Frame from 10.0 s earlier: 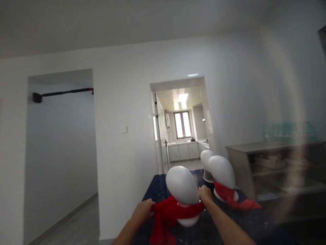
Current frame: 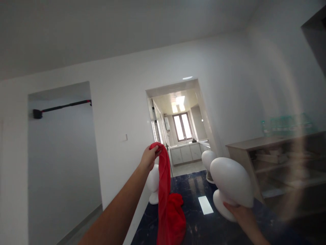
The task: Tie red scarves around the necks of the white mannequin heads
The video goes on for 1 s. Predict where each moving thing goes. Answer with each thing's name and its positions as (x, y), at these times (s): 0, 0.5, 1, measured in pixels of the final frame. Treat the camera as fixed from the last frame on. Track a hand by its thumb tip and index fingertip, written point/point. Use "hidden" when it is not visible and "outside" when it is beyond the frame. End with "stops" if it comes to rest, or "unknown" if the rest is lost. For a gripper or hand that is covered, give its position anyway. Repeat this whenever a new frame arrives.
white mannequin head: (231, 186) (210, 188) (188, 190)
red scarf: (164, 191) (172, 218) (169, 219)
left hand: (158, 147)/(158, 146) (170, 192)/(168, 196) (186, 236)/(175, 210)

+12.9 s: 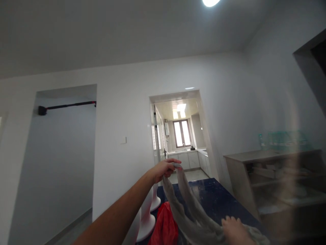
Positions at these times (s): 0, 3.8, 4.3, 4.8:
gray scarf: (196, 219) (167, 219) stops

